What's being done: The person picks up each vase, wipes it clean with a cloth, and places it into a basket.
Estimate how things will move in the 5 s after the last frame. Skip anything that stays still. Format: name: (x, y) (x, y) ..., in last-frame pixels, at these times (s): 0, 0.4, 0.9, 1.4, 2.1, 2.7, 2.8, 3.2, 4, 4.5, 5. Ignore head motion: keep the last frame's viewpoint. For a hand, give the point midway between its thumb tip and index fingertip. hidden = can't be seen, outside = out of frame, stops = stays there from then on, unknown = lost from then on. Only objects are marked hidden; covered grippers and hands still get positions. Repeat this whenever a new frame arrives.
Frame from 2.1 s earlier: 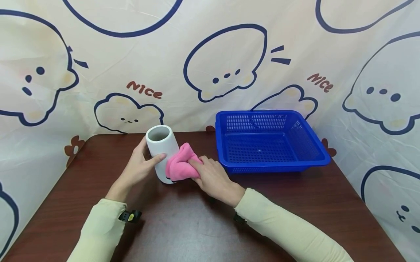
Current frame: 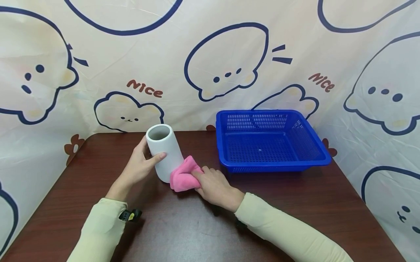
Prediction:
pink cloth: (186, 175) (186, 177) (187, 179) (187, 179) (189, 178) (186, 172) (185, 171) (183, 164) (179, 151) (176, 148) (175, 148)
right hand: (190, 182) (191, 183) (193, 186) (191, 185) (192, 183) (191, 179) (190, 177) (189, 172) (184, 159) (182, 154) (180, 154)

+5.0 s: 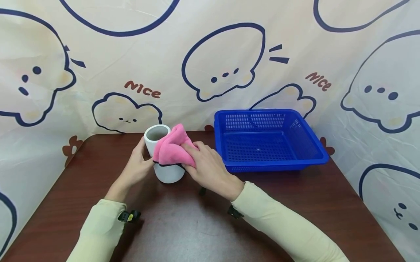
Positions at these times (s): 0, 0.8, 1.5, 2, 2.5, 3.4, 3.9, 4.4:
pink cloth: (173, 148) (174, 151) (175, 153) (176, 154) (177, 157) (179, 162) (180, 166) (181, 170)
right hand: (178, 154) (179, 157) (180, 159) (180, 161) (181, 164) (182, 169) (183, 173) (184, 177)

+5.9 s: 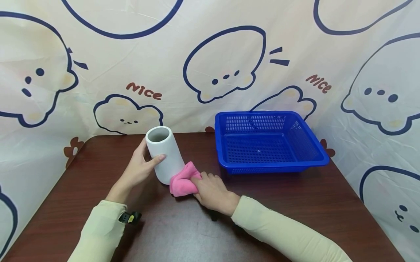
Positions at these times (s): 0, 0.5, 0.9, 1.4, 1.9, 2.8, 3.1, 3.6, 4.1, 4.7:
pink cloth: (184, 181) (184, 181) (185, 182) (187, 181) (189, 178) (189, 172) (190, 170) (189, 164) (185, 159) (181, 151)
right hand: (189, 188) (189, 188) (189, 188) (190, 186) (192, 183) (193, 179) (194, 176) (194, 172) (192, 168) (186, 159)

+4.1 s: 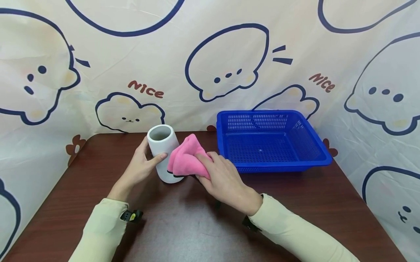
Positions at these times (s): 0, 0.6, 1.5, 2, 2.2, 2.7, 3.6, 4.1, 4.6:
pink cloth: (187, 158) (183, 150) (177, 146) (176, 146) (175, 146) (175, 147) (175, 149) stops
right hand: (193, 167) (188, 158) (182, 153) (180, 153) (180, 153) (180, 153) (180, 155) stops

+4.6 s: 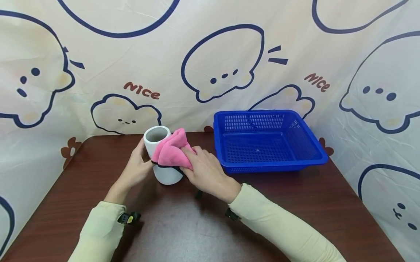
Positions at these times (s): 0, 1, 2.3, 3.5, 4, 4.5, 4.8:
pink cloth: (173, 151) (174, 155) (177, 162) (181, 175) (183, 180) stops
right hand: (177, 158) (178, 162) (180, 170) (185, 183) (188, 187) stops

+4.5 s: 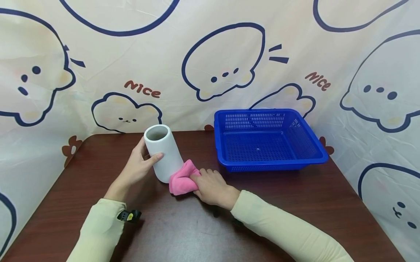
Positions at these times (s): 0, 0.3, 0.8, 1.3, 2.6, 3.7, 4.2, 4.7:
pink cloth: (184, 179) (185, 179) (187, 175) (186, 169) (182, 142) (175, 140) stops
right hand: (189, 186) (189, 185) (191, 181) (190, 176) (188, 149) (180, 148) (180, 150) (181, 151)

